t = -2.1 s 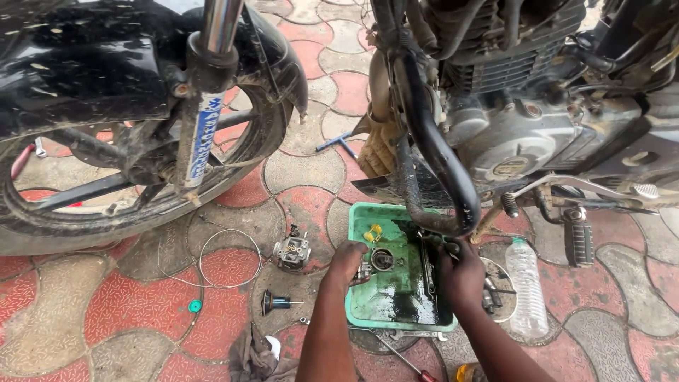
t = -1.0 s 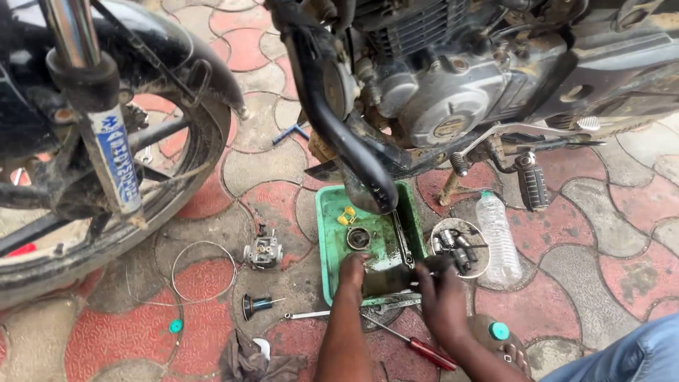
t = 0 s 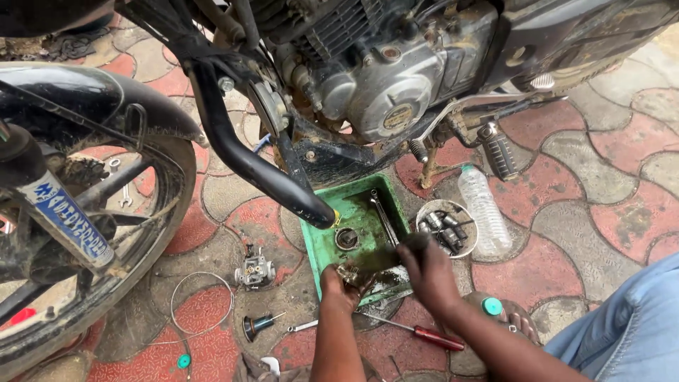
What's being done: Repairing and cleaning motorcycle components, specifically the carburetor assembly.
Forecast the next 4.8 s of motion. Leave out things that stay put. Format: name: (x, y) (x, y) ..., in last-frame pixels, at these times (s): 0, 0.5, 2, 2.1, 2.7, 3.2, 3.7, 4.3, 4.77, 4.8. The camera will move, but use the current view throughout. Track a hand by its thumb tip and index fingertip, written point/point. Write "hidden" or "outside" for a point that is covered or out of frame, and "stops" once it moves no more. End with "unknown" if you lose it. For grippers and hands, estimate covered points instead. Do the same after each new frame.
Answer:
metal carburetor float bowl: (350, 276) (349, 270) (347, 256) (347, 258) (351, 268) (347, 274) stops
black-handled cleaning brush: (390, 255) (378, 255) (411, 243) (414, 253) (404, 271) stops
green-capped labeled bottle of amber fuel: (481, 312) (481, 312) (481, 312) (481, 312) (463, 307) (449, 281) (421, 353) (423, 353) stops
left hand: (339, 263)/(353, 257) (338, 246)/(350, 238) (332, 238)/(341, 245) (334, 238)/(340, 246) (342, 247)/(346, 254) (335, 259)/(345, 261) (335, 255)/(344, 259) (330, 255)/(338, 255) (337, 253)/(341, 251) (337, 253)/(340, 252)
right hand: (401, 248)/(405, 247) (398, 245)/(401, 240) (416, 244)/(423, 241) (417, 257)/(429, 248) (443, 308)/(488, 301) (434, 277)/(458, 247) (398, 349)/(406, 321) stops

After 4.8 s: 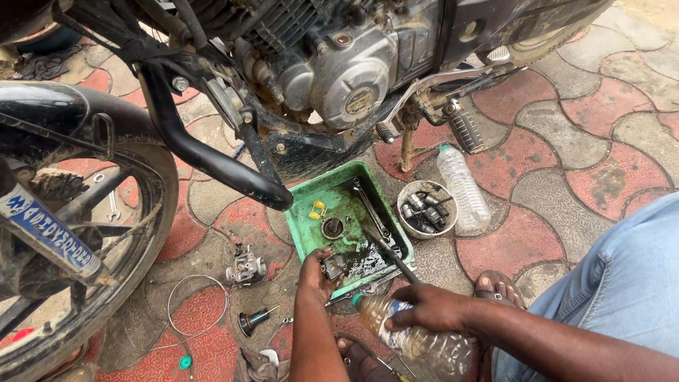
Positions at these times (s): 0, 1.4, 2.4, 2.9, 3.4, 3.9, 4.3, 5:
metal carburetor float bowl: (334, 266) (332, 265) (333, 262) (334, 262) (334, 261) (336, 256) (337, 257) (337, 251)
green-capped labeled bottle of amber fuel: (416, 333) (409, 336) (406, 331) (411, 328) (408, 330) (404, 334) (406, 323) (412, 346)
left hand: (325, 251)/(329, 250) (324, 251)/(331, 253) (327, 243)/(334, 248) (329, 243)/(335, 247) (326, 242)/(336, 245) (323, 239)/(340, 243) (326, 237)/(341, 245) (330, 232)/(339, 237)
right hand: (387, 332)/(392, 309) (388, 330)/(392, 308) (385, 327)/(394, 293) (386, 322)/(395, 291) (381, 323)/(390, 295) (382, 329)/(384, 298) (383, 315)/(388, 287) (387, 343)/(390, 317)

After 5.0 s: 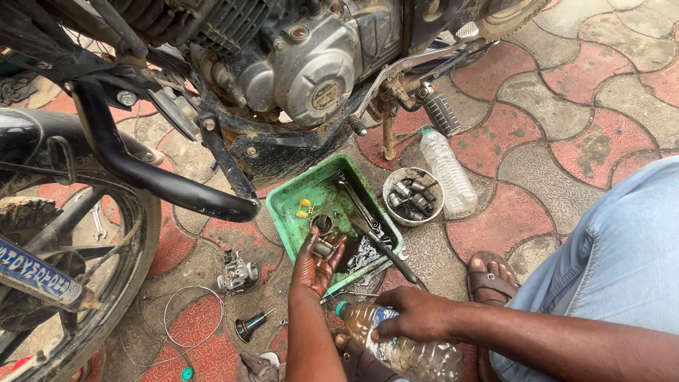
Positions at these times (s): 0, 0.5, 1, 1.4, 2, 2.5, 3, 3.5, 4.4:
metal carburetor float bowl: (323, 247) (312, 240) (307, 237) (311, 237) (312, 238) (312, 237) (318, 243) (316, 246) (315, 248)
green-capped labeled bottle of amber fuel: (400, 340) (398, 339) (395, 331) (397, 327) (395, 322) (399, 320) (397, 325) stops
left hand: (313, 229)/(324, 233) (284, 230)/(314, 228) (278, 231)/(315, 227) (280, 231)/(326, 230) (283, 232)/(328, 231) (283, 231)/(326, 232) (299, 228)/(324, 239) (292, 232)/(322, 244) (292, 236)/(325, 246)
right hand: (376, 338)/(379, 311) (373, 336)/(375, 308) (370, 322)/(373, 299) (368, 319)/(373, 294) (373, 314)/(381, 292) (375, 314)/(386, 292) (371, 317)/(380, 289) stops

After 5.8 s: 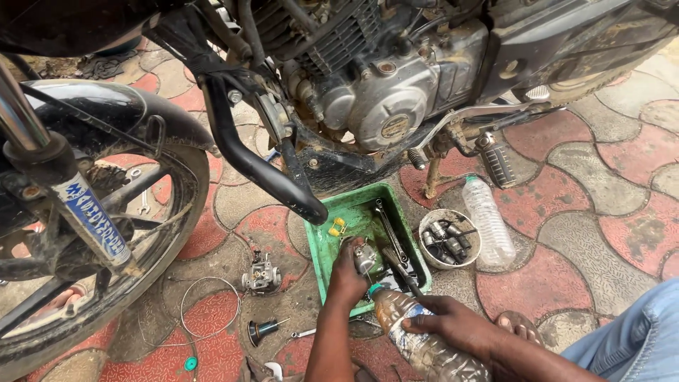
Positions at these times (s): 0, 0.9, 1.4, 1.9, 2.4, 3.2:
left hand: (373, 276)/(360, 238) (363, 287)/(369, 253) stops

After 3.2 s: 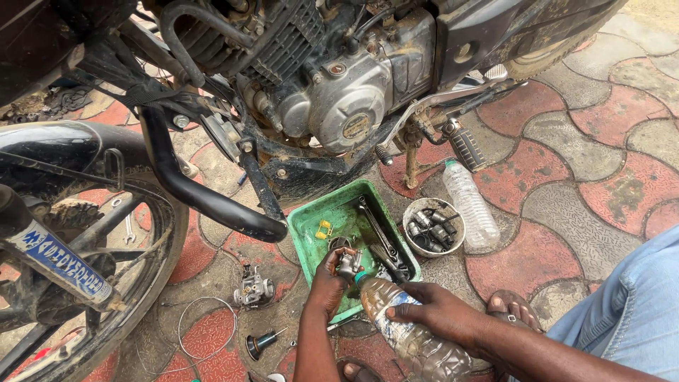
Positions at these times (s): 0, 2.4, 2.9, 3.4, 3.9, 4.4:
metal carburetor float bowl: (348, 263) (342, 238) (349, 233) (357, 227) (366, 220) (361, 219)
green-capped labeled bottle of amber fuel: (412, 327) (408, 282) (408, 271) (407, 261) (405, 265) (389, 247)
left hand: (353, 282)/(355, 247) (333, 220)/(349, 223) unknown
right hand: (394, 312)/(405, 291) (434, 290)/(441, 257) unknown

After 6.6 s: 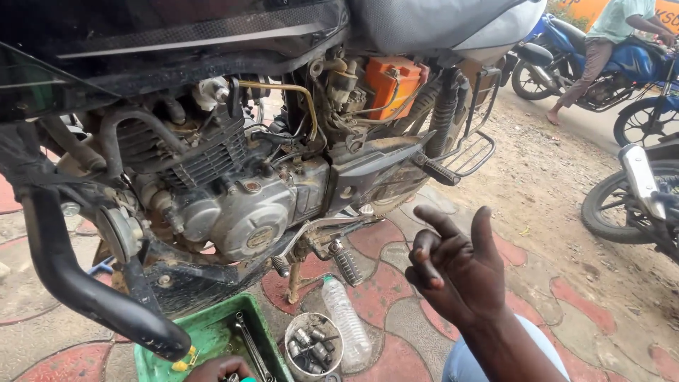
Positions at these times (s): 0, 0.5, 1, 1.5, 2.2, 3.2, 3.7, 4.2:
metal carburetor float bowl: hidden hidden hidden hidden outside (191, 352) (193, 364) (221, 360)
green-capped labeled bottle of amber fuel: (248, 380) (255, 375) (272, 374) (290, 373) (297, 348) (278, 350) (269, 359) outside
left hand: outside (254, 378)/(254, 378) outside/(258, 380) (283, 379)/(282, 365) (190, 357)/(196, 359) (167, 337)/(205, 339) (183, 349)/(209, 352) (211, 333)/(222, 349)
right hand: (487, 212)/(419, 214) (379, 280)/(364, 279) (524, 247)/(499, 248) (330, 361)/(306, 339) (297, 371)/(301, 332) (291, 358)/(286, 339) (293, 364)/(287, 336) outside/(287, 372)

